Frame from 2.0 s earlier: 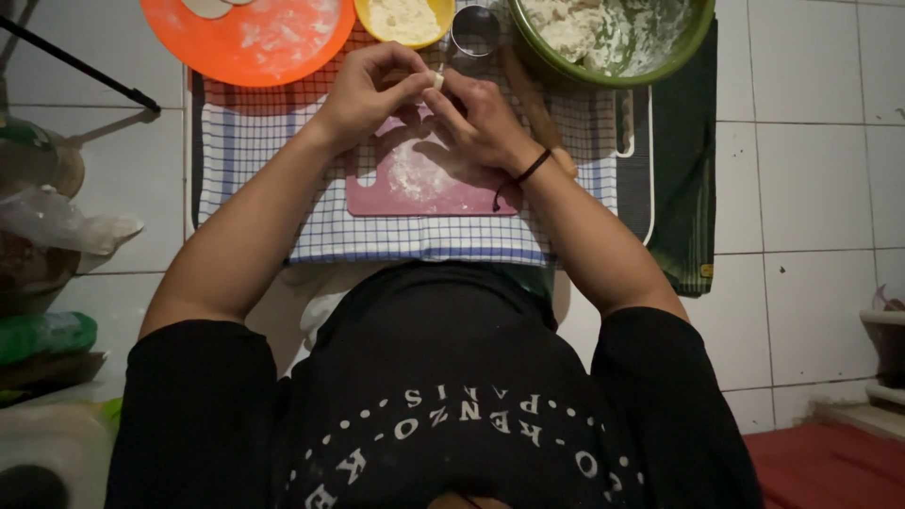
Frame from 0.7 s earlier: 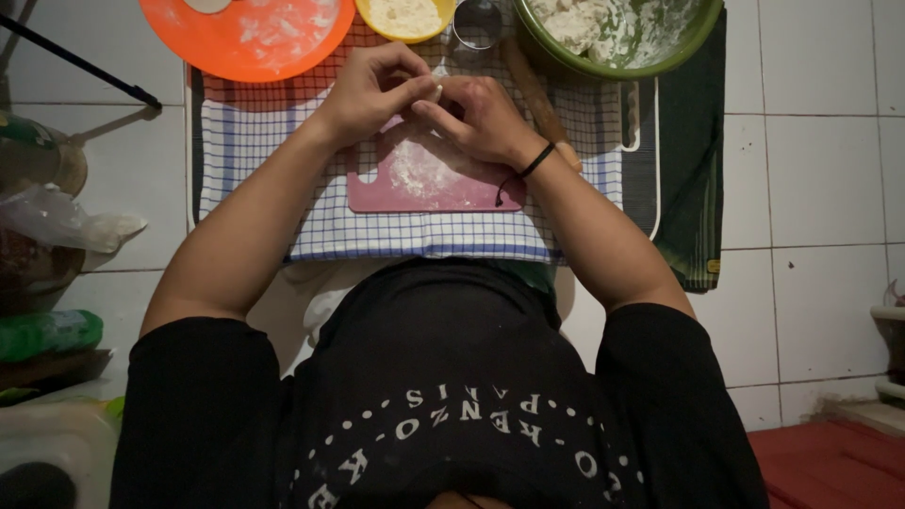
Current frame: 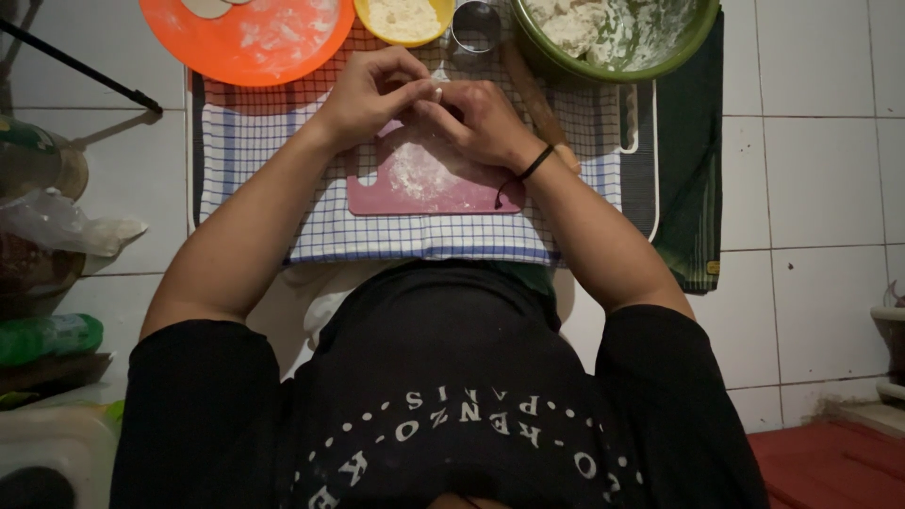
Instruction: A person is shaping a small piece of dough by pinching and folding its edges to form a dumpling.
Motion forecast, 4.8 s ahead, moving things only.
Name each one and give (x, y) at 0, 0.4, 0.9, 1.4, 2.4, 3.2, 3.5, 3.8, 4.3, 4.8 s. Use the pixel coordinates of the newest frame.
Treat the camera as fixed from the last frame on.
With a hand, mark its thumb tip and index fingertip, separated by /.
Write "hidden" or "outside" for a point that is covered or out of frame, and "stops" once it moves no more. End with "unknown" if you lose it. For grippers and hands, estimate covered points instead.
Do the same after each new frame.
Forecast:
right hand: (425, 111)/(430, 117) (425, 117)/(435, 124) (428, 117)/(440, 125) (428, 115)/(441, 123) (425, 120)/(428, 115) (432, 119)/(447, 125) stops

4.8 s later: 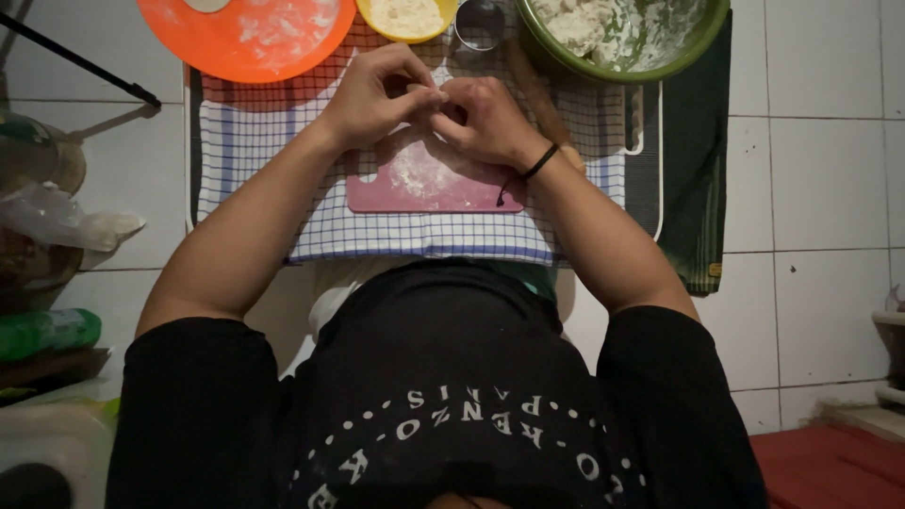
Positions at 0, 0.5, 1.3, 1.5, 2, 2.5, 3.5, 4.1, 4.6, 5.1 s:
right hand: (436, 120)/(443, 119) (438, 121)/(458, 124) (433, 118)/(434, 113) (430, 117)/(433, 113) (429, 117)/(430, 112) (431, 117)/(428, 110) (425, 111)/(436, 116) (430, 114)/(433, 111) (428, 114)/(424, 107) (432, 113)/(437, 114)

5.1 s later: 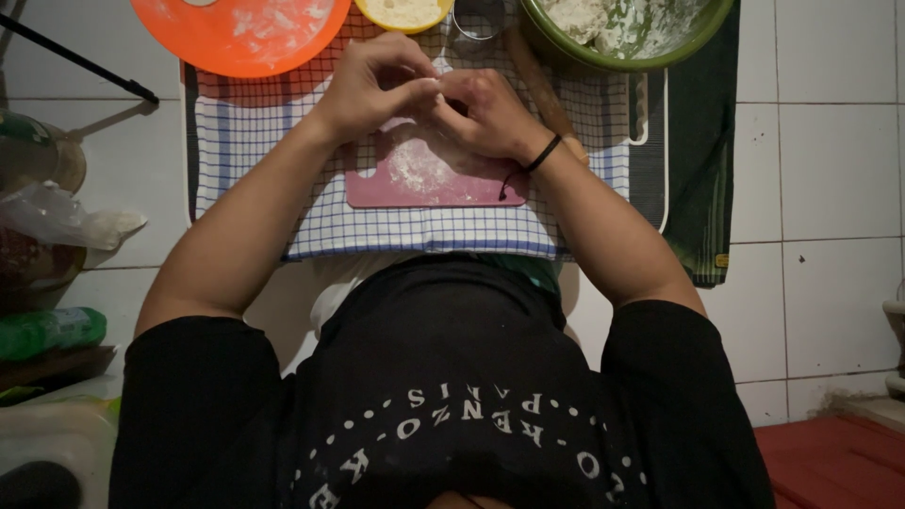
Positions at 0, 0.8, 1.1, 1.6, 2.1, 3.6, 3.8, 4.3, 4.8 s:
left hand: (436, 91)/(434, 81) (438, 99)/(433, 85) (440, 96)/(431, 84) (430, 75)/(426, 65) (436, 91)/(425, 85) (433, 75)/(429, 65) (431, 74)/(431, 68) (427, 66)/(429, 60) (428, 80)/(429, 68)
right hand: (433, 110)/(438, 111) (439, 116)/(451, 114) (442, 114)/(447, 110) (430, 96)/(434, 105) (435, 107)/(452, 115) (437, 93)/(437, 101) (432, 95)/(444, 109) (426, 100)/(452, 112) (434, 102)/(461, 112)

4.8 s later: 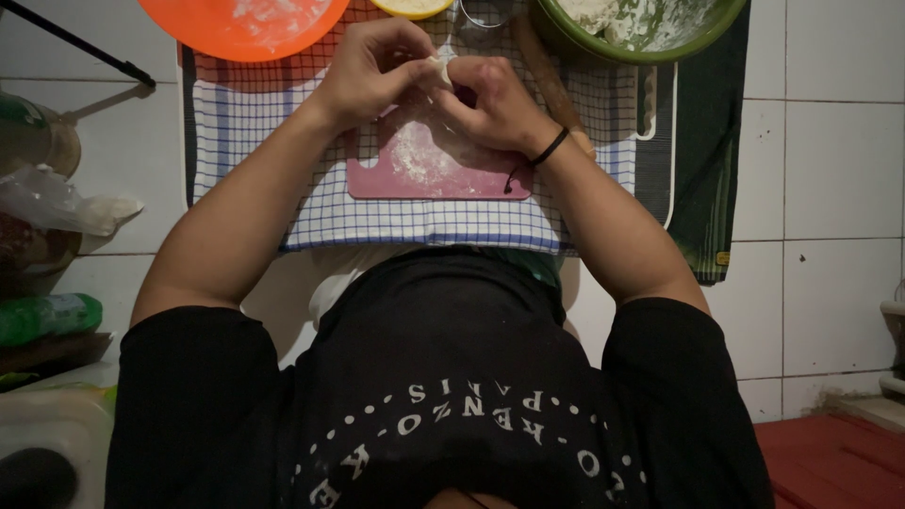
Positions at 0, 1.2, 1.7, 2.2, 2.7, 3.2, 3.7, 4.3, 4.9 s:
left hand: (431, 72)/(432, 60) (436, 70)/(438, 64) (433, 64)/(435, 61) (430, 70)/(426, 70) (436, 73)/(434, 63) (432, 80)/(417, 75) (435, 79)/(432, 74) stops
right hand: (437, 95)/(464, 106) (430, 96)/(445, 102) (441, 90)/(441, 96) (434, 99)/(428, 94) (437, 89)/(450, 98) (429, 98)/(431, 88) (436, 102)/(447, 106) (439, 101)/(437, 96) (439, 99)/(444, 100)

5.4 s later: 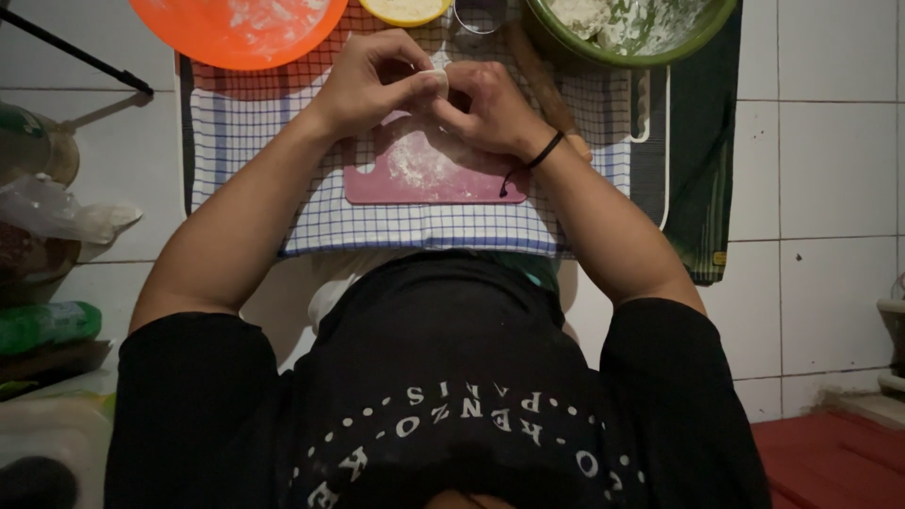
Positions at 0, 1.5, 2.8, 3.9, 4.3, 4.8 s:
right hand: (436, 107)/(437, 103) (432, 106)/(454, 111) (425, 105)/(432, 104) (431, 106)/(449, 110) stops

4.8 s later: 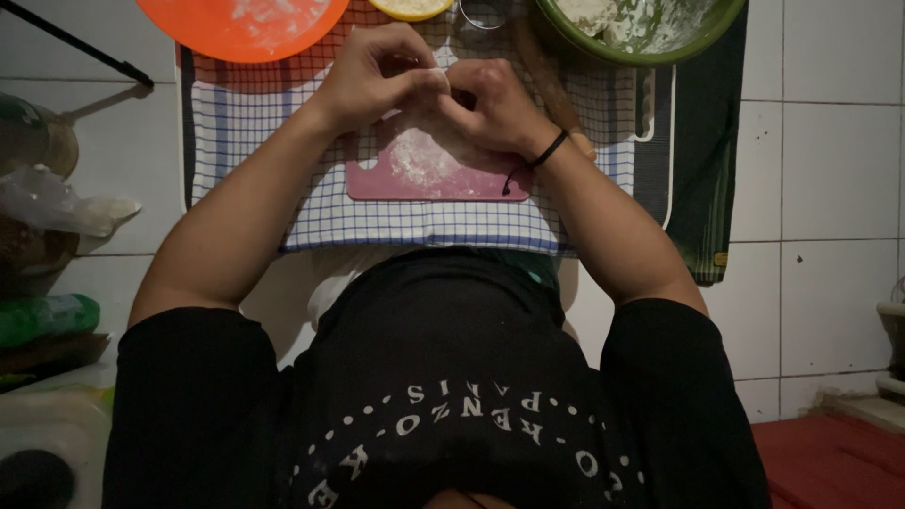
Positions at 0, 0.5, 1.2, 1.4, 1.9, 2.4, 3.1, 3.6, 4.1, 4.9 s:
left hand: (437, 84)/(432, 75) (434, 73)/(441, 56) (429, 67)/(427, 63) (433, 66)/(441, 48) (425, 71)/(428, 68) (431, 61)/(431, 59) (435, 80)/(427, 72) (439, 92)/(424, 81) stops
right hand: (436, 98)/(455, 108) (434, 93)/(439, 105) (428, 102)/(446, 109) (431, 94)/(454, 110) (439, 99)/(460, 108) (435, 99)/(441, 103) (433, 102)/(435, 99) (443, 105)/(449, 104) (434, 101)/(447, 105) (434, 105)/(457, 108)

